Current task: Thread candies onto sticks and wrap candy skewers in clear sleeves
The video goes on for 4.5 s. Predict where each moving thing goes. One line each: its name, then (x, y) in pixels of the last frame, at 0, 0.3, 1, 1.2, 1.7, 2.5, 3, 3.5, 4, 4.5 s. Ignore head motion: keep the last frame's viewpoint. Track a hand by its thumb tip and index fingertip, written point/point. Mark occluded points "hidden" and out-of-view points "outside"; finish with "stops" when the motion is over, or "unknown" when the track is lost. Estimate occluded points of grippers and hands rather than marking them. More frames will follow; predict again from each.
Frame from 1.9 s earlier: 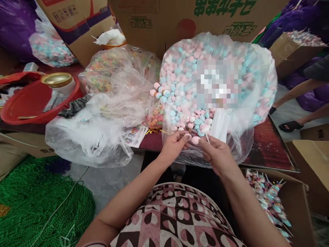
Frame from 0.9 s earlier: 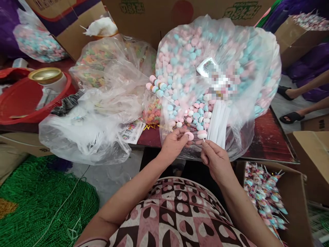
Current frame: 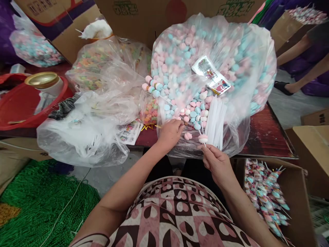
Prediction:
white stick with candies (skewer): (203, 139) (197, 141) (196, 144) (199, 142) (197, 144) (201, 139) (202, 140) (200, 142) (197, 143) (194, 144)
left hand: (183, 126)/(185, 126) (184, 122)/(184, 124) (187, 125)/(186, 127) (180, 122)/(180, 122) (141, 92)/(144, 92) (181, 125)/(181, 128) (179, 121)/(177, 122) (176, 122)/(176, 124) (178, 122)/(179, 124) (185, 125)/(183, 127)
right hand: (202, 146)/(197, 148) (197, 148)/(192, 151) (196, 150)/(191, 152) (199, 150)/(193, 151) (196, 152)/(191, 153) (200, 146)/(196, 149) (201, 146)/(196, 149) (200, 149)/(193, 150) (197, 150)/(191, 152) (194, 150)/(189, 154)

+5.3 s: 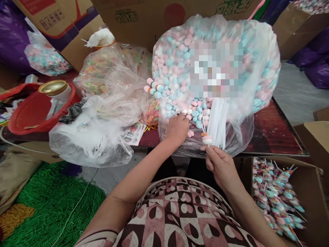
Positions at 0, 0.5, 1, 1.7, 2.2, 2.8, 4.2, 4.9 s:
white stick with candies (skewer): (207, 140) (203, 141) (197, 143) (197, 142) (196, 144) (193, 144) (206, 132) (214, 133)
pink marshmallow candy: (190, 134) (190, 134) (190, 134) (190, 134) (190, 134) (190, 134) (199, 137) (192, 133)
orange gummy candy: (204, 134) (200, 136) (194, 139) (194, 137) (192, 139) (190, 139) (204, 126) (212, 127)
left hand: (188, 123)/(187, 124) (188, 122)/(186, 124) (189, 125)/(188, 125) (189, 124)/(190, 124) (188, 127)/(189, 127) (188, 129)/(190, 128) (198, 140)/(201, 135) (196, 130)/(195, 131)
right hand: (207, 145)/(201, 149) (203, 147)/(197, 150) (198, 149)/(193, 153) (197, 148)/(192, 153) (196, 150)/(190, 154) (192, 150)/(188, 155) (200, 138)/(197, 137) (212, 142)/(204, 141)

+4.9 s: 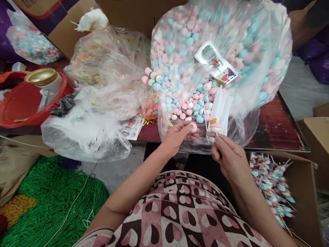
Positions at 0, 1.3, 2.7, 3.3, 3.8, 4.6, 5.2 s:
white stick with candies (skewer): (215, 128) (199, 140) (215, 129) (208, 134) (204, 136) (202, 137) (200, 137)
pink marshmallow candy: (193, 128) (196, 127) (213, 121) (205, 126) (201, 128) (199, 129) (198, 129)
orange gummy candy: (213, 121) (196, 135) (215, 125) (207, 131) (203, 133) (201, 133) (199, 134)
left hand: (197, 125)/(196, 126) (195, 127)/(199, 122) (191, 119)/(194, 114) (175, 113)/(174, 110) (176, 119)/(179, 116) (178, 117)/(176, 117) (175, 116)/(174, 119)
right hand: (213, 137)/(205, 137) (199, 149)/(191, 149) (212, 138)/(206, 141) (207, 142)/(201, 145) (204, 144)/(197, 147) (201, 145)/(195, 147) (200, 145)/(194, 148)

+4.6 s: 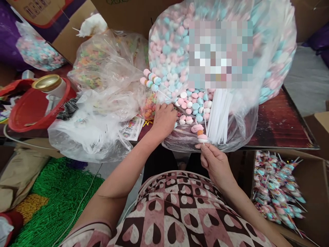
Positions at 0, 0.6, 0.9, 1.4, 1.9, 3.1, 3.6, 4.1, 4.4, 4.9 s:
white stick with candies (skewer): (202, 136) (200, 136) (199, 136) (196, 138) (197, 137) (198, 136) (200, 139) (208, 134) (203, 136) (198, 138)
pink marshmallow candy: (199, 128) (197, 128) (196, 129) (193, 130) (193, 130) (194, 128) (200, 132) (206, 127) (200, 129) (195, 131)
orange gummy candy: (200, 132) (199, 133) (198, 133) (195, 135) (195, 135) (196, 133) (200, 136) (208, 132) (202, 133) (197, 136)
left hand: (177, 117)/(176, 117) (174, 116)/(174, 119) (180, 119)/(179, 120) (145, 88)/(150, 87) (143, 91)/(144, 95) (192, 120)/(193, 119) (202, 124)/(203, 127) (180, 119)/(181, 120) (180, 120)/(179, 122) (190, 118)/(188, 120)
right hand: (201, 144)/(196, 147) (200, 144)/(194, 147) (200, 145)/(194, 147) (196, 146)/(191, 148) (196, 147)/(191, 148) (199, 145)/(192, 148) (200, 147)/(194, 150) (209, 142)/(202, 145) (204, 144)/(196, 147) (200, 147)/(192, 150)

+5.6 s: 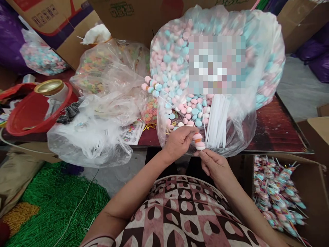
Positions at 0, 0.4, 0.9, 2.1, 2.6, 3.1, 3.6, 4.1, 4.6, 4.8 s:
white stick with candies (skewer): (199, 143) (217, 134) (213, 134) (196, 129) (202, 128) (210, 123) (212, 125) (204, 127) (204, 130) (198, 141)
pink marshmallow candy: (197, 137) (216, 129) (211, 128) (193, 125) (199, 123) (208, 117) (211, 118) (201, 121) (202, 124) (194, 137)
pink marshmallow candy: (194, 134) (194, 134) (194, 134) hidden (197, 140) (201, 141) (199, 141) (198, 142) (187, 133) (183, 124)
orange gummy candy: (198, 141) (217, 133) (212, 133) (195, 129) (201, 127) (210, 122) (211, 124) (203, 126) (204, 130) (198, 141)
yellow gummy candy: (196, 133) (216, 123) (210, 123) (190, 122) (196, 119) (207, 111) (210, 113) (199, 116) (200, 119) (190, 131)
left hand: (194, 133)/(201, 132) (184, 123)/(187, 120) (190, 129)/(190, 130) (195, 142)/(195, 139) (194, 141)/(193, 139) (199, 139)/(198, 136) (199, 137)/(202, 136) (200, 138)/(206, 145) (191, 128)/(194, 134) (185, 119)/(189, 119)
right hand: (198, 151)/(192, 156) (214, 144)/(209, 147) (211, 144)/(206, 148) (199, 139)/(196, 135) (201, 138)/(200, 143) (204, 135)/(204, 140) (204, 138)/(202, 139) (204, 140)/(201, 140) (206, 144)/(202, 149) (204, 154)/(196, 154)

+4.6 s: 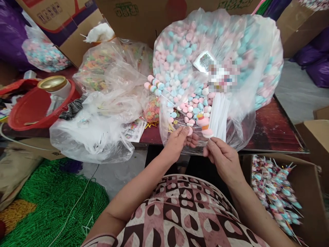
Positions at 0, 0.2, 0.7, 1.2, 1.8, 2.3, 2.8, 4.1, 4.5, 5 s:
white stick with candies (skewer): (205, 128) (198, 138) (194, 139) (192, 141) (191, 145) (190, 150) (193, 152) (185, 139) (176, 133) (176, 129)
pink marshmallow candy: (203, 122) (195, 134) (191, 135) (190, 136) (191, 139) (188, 145) (192, 147) (184, 135) (174, 130) (174, 127)
pink marshmallow candy: (189, 130) (185, 122) (186, 122) (184, 127) (187, 130) (188, 134) hidden (181, 124) (167, 124) (170, 120)
orange gummy candy: (205, 128) (198, 139) (195, 139) (192, 141) (191, 143) (190, 150) hidden (184, 140) (176, 133) (176, 130)
yellow gummy candy: (201, 117) (192, 129) (188, 131) hidden hidden hidden hidden hidden hidden (173, 123)
left hand: (193, 126)/(195, 131) (187, 117)/(191, 117) (187, 118)/(190, 117) (186, 124)/(189, 124) (188, 128)/(193, 126) (185, 124)/(191, 128) (192, 126)/(191, 136) (179, 121)/(183, 122) (169, 121)/(174, 121) (163, 119)/(169, 112)
right hand: (207, 141)/(203, 147) (205, 151)/(196, 151) (200, 150)/(193, 152) (196, 153)/(189, 155) (193, 155)/(186, 157) (192, 164)/(186, 161) (192, 173)/(185, 171) (189, 156)/(185, 157) (182, 147)/(179, 149) (180, 144)/(178, 144)

